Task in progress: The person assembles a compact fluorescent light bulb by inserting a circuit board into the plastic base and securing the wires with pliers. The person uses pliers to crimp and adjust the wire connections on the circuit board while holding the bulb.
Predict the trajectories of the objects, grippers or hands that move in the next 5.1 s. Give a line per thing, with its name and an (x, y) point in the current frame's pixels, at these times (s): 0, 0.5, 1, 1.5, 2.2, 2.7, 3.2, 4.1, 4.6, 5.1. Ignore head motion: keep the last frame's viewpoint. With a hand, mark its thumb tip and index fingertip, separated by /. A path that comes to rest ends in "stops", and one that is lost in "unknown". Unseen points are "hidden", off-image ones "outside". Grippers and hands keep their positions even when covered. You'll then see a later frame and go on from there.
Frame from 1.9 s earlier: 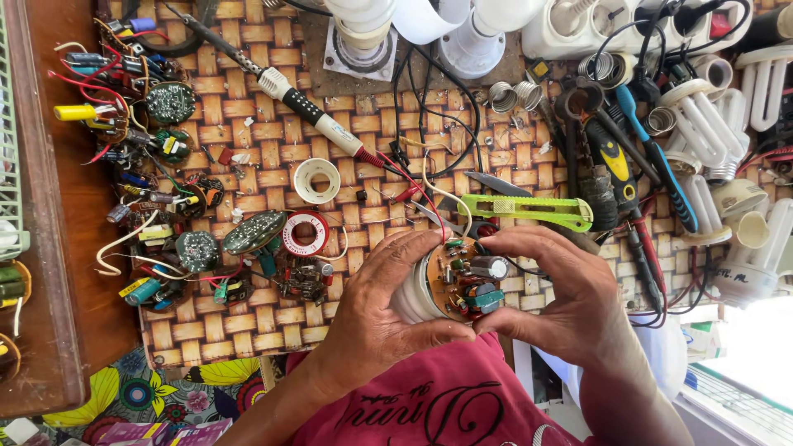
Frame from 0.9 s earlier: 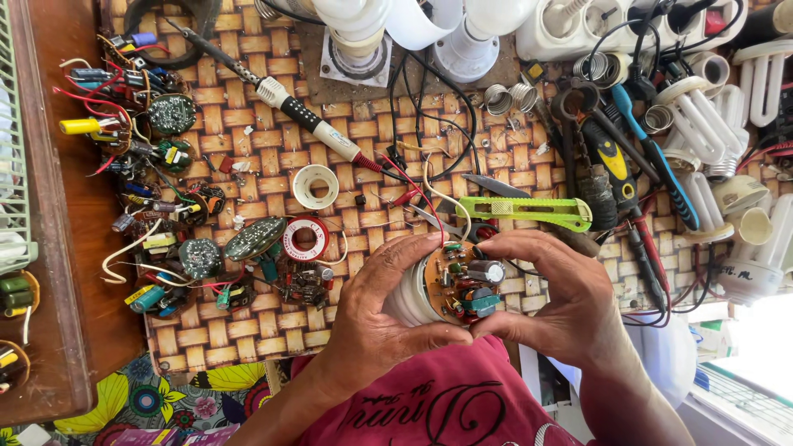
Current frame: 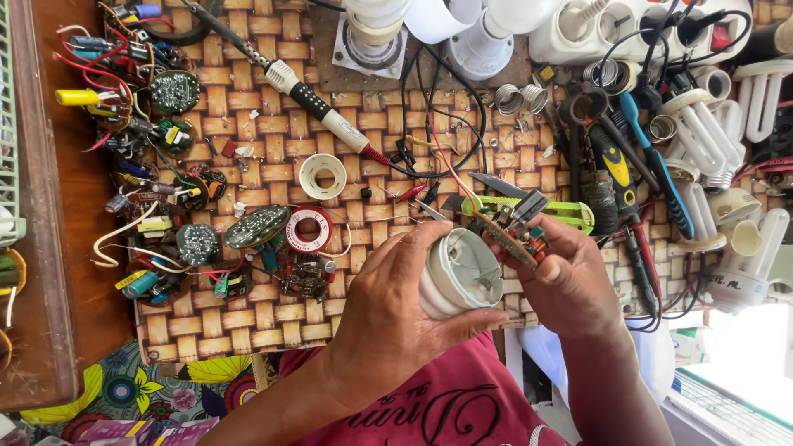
white spiral fluorescent bulb with plastic base: (458, 274) (465, 268) (477, 272) (475, 276) (474, 274) (469, 271) (469, 273) (468, 278) stops
left hand: (501, 322)/(446, 224) (513, 314)/(460, 222) (523, 309)/(471, 221) (517, 318)/(477, 232) (516, 318)/(476, 233) (510, 314)/(480, 232) (513, 316)/(484, 233) (513, 316)/(484, 238) (514, 321)/(487, 234) (518, 321)/(489, 242)
right hand: (544, 269)/(501, 227) (558, 238)/(515, 214) (559, 232)/(515, 213) (554, 242)/(508, 218) (549, 250)/(503, 226) (550, 250)/(502, 226) (550, 252)/(503, 225) (549, 257)/(495, 225) (550, 259)/(502, 231) (552, 259)/(512, 238)

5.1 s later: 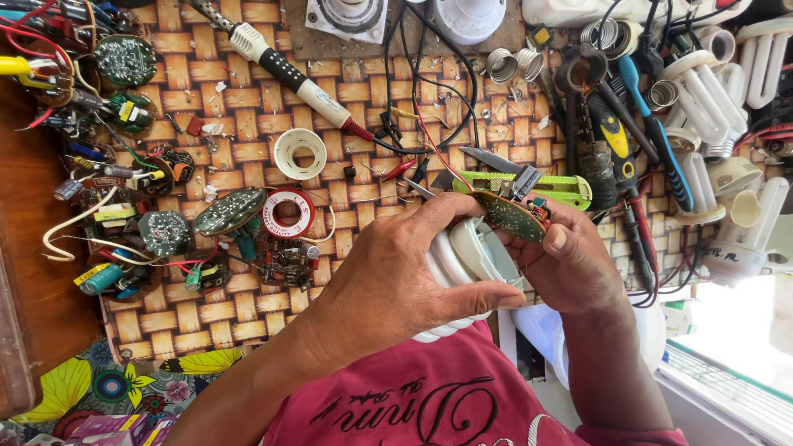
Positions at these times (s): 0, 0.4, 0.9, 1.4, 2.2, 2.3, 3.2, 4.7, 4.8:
white spiral fluorescent bulb with plastic base: (467, 259) (471, 263) (471, 282) (471, 298) (472, 304) (471, 304) (465, 300) (442, 262) (441, 267)
round circuit board with red and white wires: (511, 214) (514, 213) (516, 220) (515, 218) (507, 217) (508, 217) (500, 223) (488, 248) (486, 254)
left hand: (519, 302)/(485, 218) (521, 308)/(489, 223) (521, 316)/(502, 242) (502, 306)/(502, 237) (502, 295)/(501, 240) (500, 295)/(497, 233) (490, 287)/(462, 228) (497, 320)/(463, 200) (497, 327)/(468, 209)
right hand: (553, 234)/(508, 214) (556, 233)/(499, 213) (560, 241)/(512, 223) (564, 239)/(504, 219) (556, 240)/(498, 220) (555, 239)/(496, 220) (541, 247)/(499, 233) (510, 301)/(505, 224) (507, 310)/(506, 228)

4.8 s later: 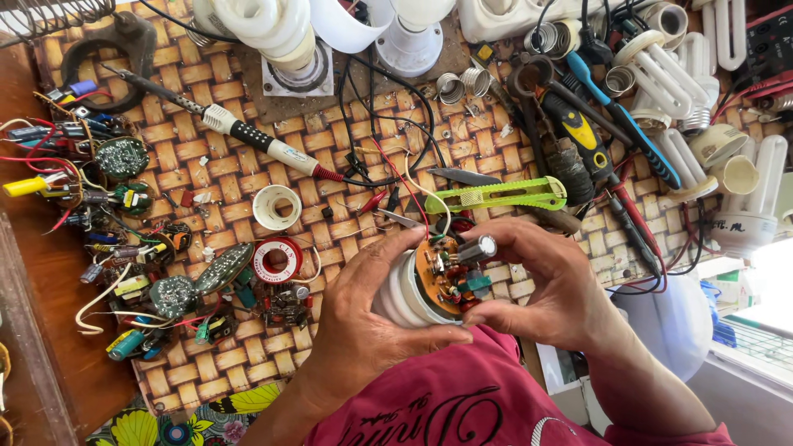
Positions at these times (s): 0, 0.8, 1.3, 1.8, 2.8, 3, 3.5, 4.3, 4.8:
white spiral fluorescent bulb with plastic base: (404, 292) (394, 303) (392, 299) (383, 297) (354, 303) (343, 303) (351, 307) (360, 295) (368, 290)
round circuit board with red and white wires: (449, 273) (441, 287) (437, 282) (414, 271) (388, 270) (376, 271) (377, 276) (383, 265) (388, 260)
black-handled needle-nose pliers: hidden hidden hidden (456, 294) (456, 294) (456, 294) (435, 292) (469, 311) (442, 281)
black-handled scissors: (404, 222) (404, 222) (404, 222) (404, 222) (441, 229) (448, 217) (446, 208) stops
left hand: (466, 342)/(421, 234) (457, 351)/(416, 250) (455, 330)/(414, 240) (424, 311)/(393, 233) (422, 293)/(349, 245) (412, 296)/(336, 242) (413, 295)/(334, 249) (418, 280)/(344, 244) (419, 284)/(355, 241)
right hand: (473, 324)/(466, 244) (467, 350)/(464, 257) (467, 343)/(464, 253) (479, 264)/(450, 250) (460, 245)/(458, 231) (459, 234)/(461, 222) (452, 286)/(455, 269) (477, 314)/(497, 303) (458, 290)/(480, 281)

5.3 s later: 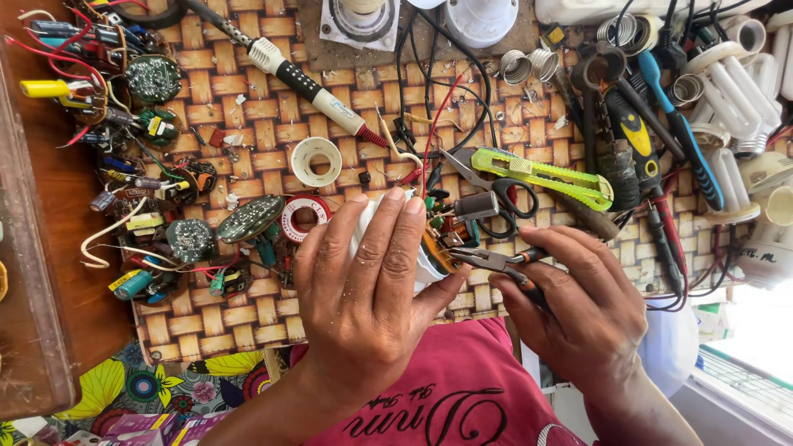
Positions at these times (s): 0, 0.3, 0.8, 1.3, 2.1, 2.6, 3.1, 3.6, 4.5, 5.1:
white spiral fluorescent bulb with plastic base: (421, 265) (421, 264) (423, 264) (430, 264) (433, 258) (424, 296) (462, 308) (447, 274) (469, 275) (443, 284)
round circuit board with red and white wires: (447, 237) (446, 236) (448, 235) (454, 236) (463, 230) (424, 243) (455, 261) (447, 267) (443, 260) (417, 237)
black-handled needle-nose pliers: (507, 265) (508, 265) (505, 266) (511, 267) (578, 278) (502, 247) (540, 277) stops
left hand: (474, 268)/(417, 209) (476, 262)/(416, 207) (472, 266)/(418, 206) (481, 264)/(428, 208) (490, 258)/(437, 207) (431, 294)/(397, 190) (446, 320)/(433, 210) (444, 315)/(438, 216) (447, 312)/(436, 206) (411, 283)/(415, 196)
right hand: (497, 275)/(518, 268) (501, 278)/(524, 282) (498, 274)/(512, 269) (503, 276)/(527, 289) (561, 283)/(570, 284) (490, 260)/(508, 259) (497, 374)/(487, 220) (451, 336)/(474, 222) (451, 331)/(477, 218) (485, 276)/(503, 249)

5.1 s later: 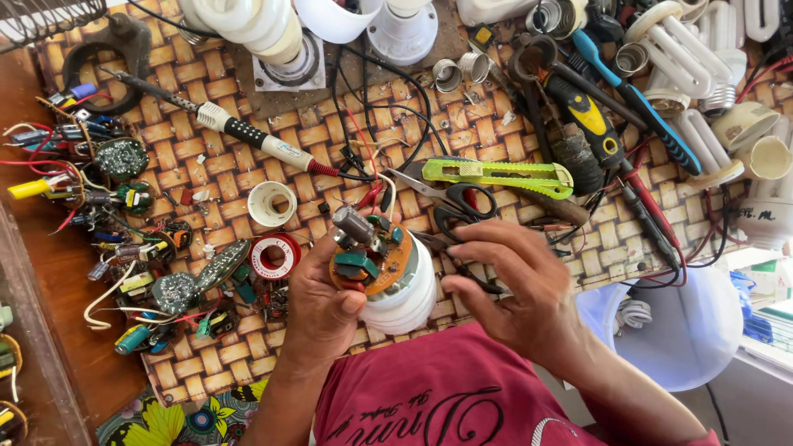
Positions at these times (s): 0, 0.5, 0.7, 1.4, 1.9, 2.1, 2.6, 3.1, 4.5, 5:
white spiral fluorescent bulb with plastic base: (400, 297) (397, 310) (396, 315) (361, 311) (376, 311) (376, 313) (379, 312) (386, 310) (387, 326) (387, 329)
round circuit board with red and white wires: (369, 256) (373, 259) (378, 252) (365, 269) (365, 267) (366, 269) (369, 269) (370, 268) (369, 268) (375, 275)
black-handled needle-nose pliers: (454, 253) (459, 257) (462, 261) (475, 263) (468, 271) (463, 273) (464, 273) (464, 276) (456, 279) (458, 285)
left hand: (355, 304)/(372, 215) (346, 294)/(383, 237) (353, 287)/(382, 241) (383, 315)/(350, 224) (375, 307)/(344, 228) (376, 310)/(346, 230) (380, 310)/(351, 228) (380, 309)/(345, 231) (351, 307)/(378, 239) (356, 319)/(385, 243)
right hand: (444, 283)/(456, 253) (463, 281)/(472, 262) (468, 276)/(478, 268) (488, 280)/(490, 268) (465, 294)/(484, 274) (461, 296)/(478, 276) (463, 290)/(496, 291) (463, 289)/(483, 289) (461, 296)/(493, 295) (462, 301)/(495, 298)

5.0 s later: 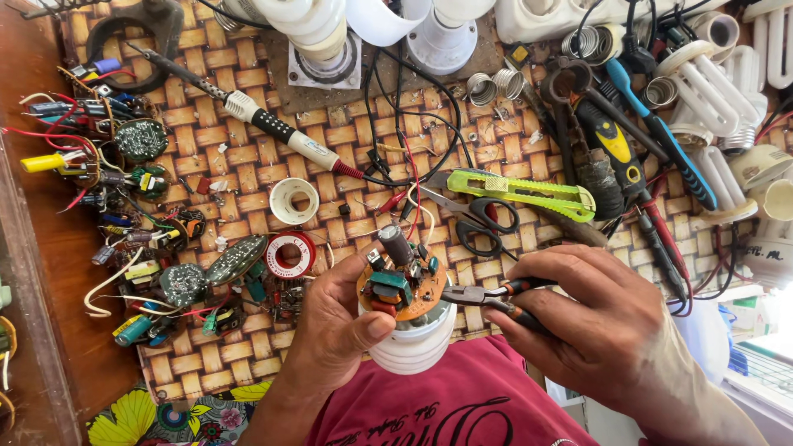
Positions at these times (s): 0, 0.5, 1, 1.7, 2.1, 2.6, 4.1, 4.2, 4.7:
white spiral fluorescent bulb with plastic base: (410, 337) (410, 333) (404, 319) (408, 318) (408, 316) (410, 316) (416, 313) stops
round circuit board with red and white wires: (401, 280) (403, 281) (406, 272) (407, 270) (403, 263) stops
black-handled needle-nose pliers: (488, 297) (498, 301) (502, 296) (491, 298) (497, 294) (501, 289) (495, 284) (500, 282) (503, 284)
left hand: (385, 324)/(408, 249) (389, 330)/(403, 239) (415, 314)/(389, 230) (417, 312)/(389, 228) (414, 300)/(386, 225) (421, 300)/(388, 222) (419, 288)/(384, 223) (421, 289)/(385, 223) (425, 292)/(389, 222)
right hand: (492, 314)/(525, 314) (499, 316)/(530, 318) (500, 316)/(520, 304) (497, 320)/(525, 310) (498, 311)/(524, 315) (500, 310)/(524, 299) (492, 299)/(505, 301) (494, 295)/(510, 296) (498, 297)/(524, 300)

